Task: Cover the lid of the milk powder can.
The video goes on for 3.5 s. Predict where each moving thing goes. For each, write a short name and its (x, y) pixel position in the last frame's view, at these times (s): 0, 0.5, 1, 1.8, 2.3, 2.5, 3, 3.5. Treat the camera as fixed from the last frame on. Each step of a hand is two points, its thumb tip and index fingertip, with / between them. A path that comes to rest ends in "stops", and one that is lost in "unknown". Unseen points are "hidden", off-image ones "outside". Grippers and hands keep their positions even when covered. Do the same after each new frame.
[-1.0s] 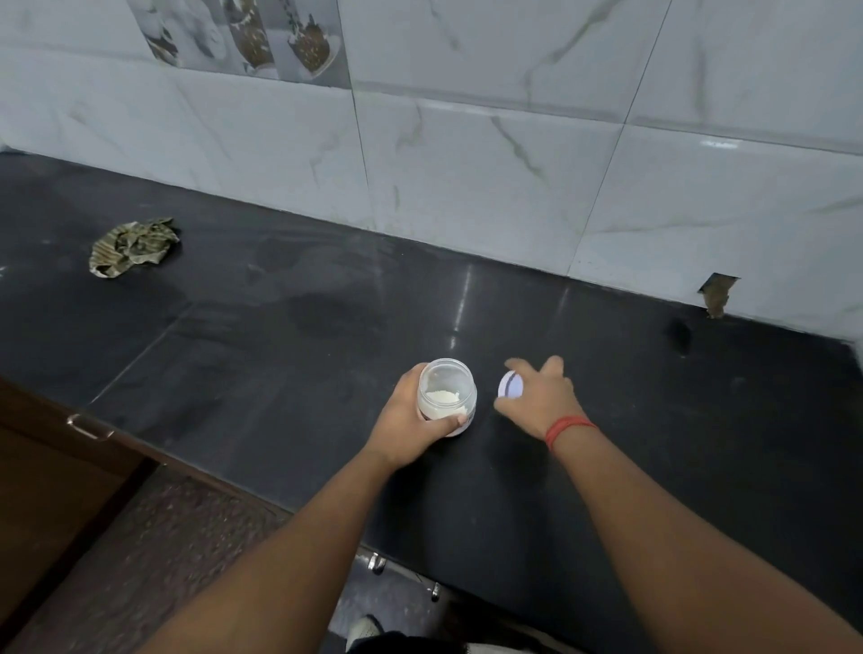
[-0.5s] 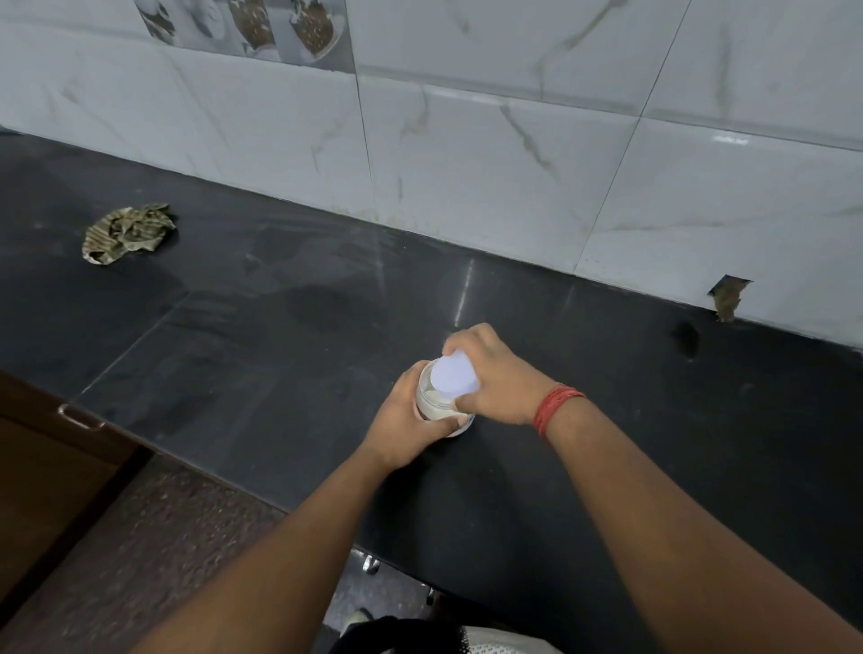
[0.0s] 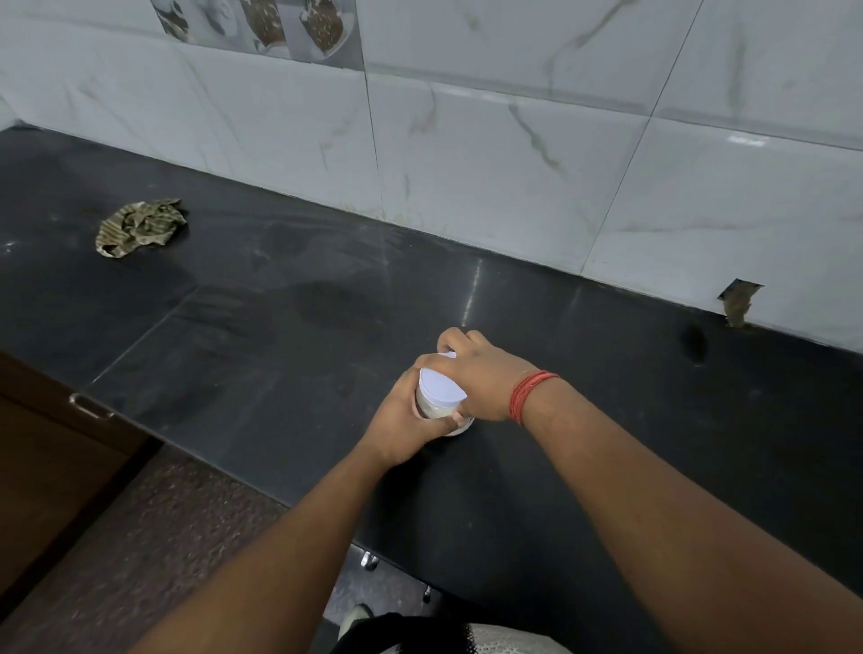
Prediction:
clear plastic milk powder jar: (442, 405) (445, 404) (448, 403) (442, 403) (444, 402) (450, 402) (485, 406) (645, 436)
round pale lavender lid: (444, 379) (445, 381) (448, 380) (444, 381) (447, 380) (452, 377) (491, 381) (654, 409)
left hand: (468, 419)/(446, 362) (464, 420)/(449, 364) (465, 420)/(446, 364) (470, 419)/(447, 363) (463, 422)/(442, 365) (444, 402)/(418, 365) (477, 386)/(485, 372) (648, 416)/(651, 401)
right hand: (461, 411)/(419, 363) (473, 392)/(423, 375) (460, 389)/(450, 353) (449, 403)/(433, 357) (448, 398)/(442, 350) (484, 390)/(492, 365) (508, 405)/(513, 376) (673, 440)/(675, 408)

